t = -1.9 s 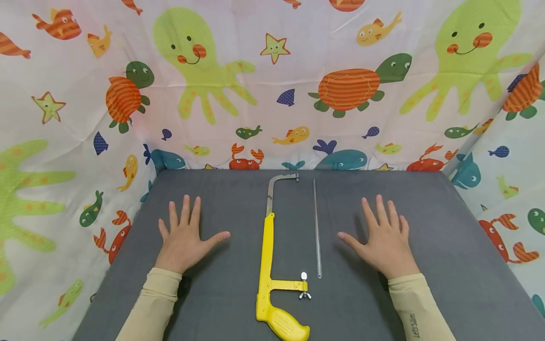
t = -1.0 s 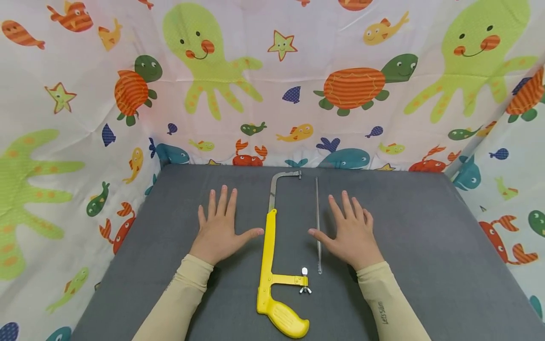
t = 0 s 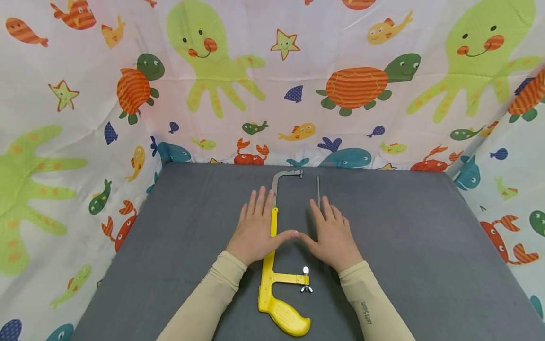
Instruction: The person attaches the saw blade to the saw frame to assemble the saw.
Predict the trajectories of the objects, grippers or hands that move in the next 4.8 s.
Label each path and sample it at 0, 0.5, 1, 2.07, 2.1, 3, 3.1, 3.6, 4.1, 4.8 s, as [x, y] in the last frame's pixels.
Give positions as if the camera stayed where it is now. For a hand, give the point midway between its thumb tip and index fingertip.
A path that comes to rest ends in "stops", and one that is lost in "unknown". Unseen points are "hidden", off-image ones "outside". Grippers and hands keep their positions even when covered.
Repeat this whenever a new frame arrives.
thin metal saw blade: [318, 195] [318, 195] [318, 195] [319, 219] [319, 220] [319, 219] [319, 219] [317, 219] [318, 222] [309, 219]
left hand: [286, 211] [286, 219] [284, 222] [276, 231] stops
right hand: [306, 217] [308, 222] [309, 225] [325, 231] [326, 231] [326, 238] [326, 238] [322, 235] [321, 231] [314, 227]

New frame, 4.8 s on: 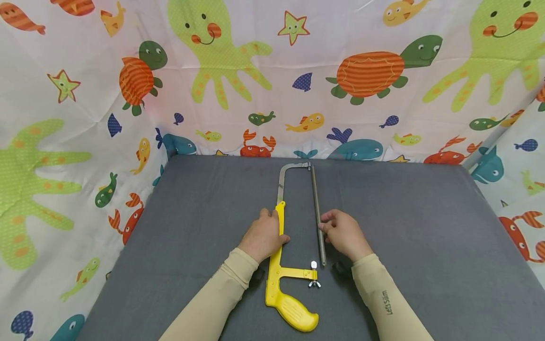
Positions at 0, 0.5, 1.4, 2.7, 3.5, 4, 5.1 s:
right hand: [322, 222] [320, 222] [321, 221] [316, 225] [316, 229] [319, 260] [319, 282]

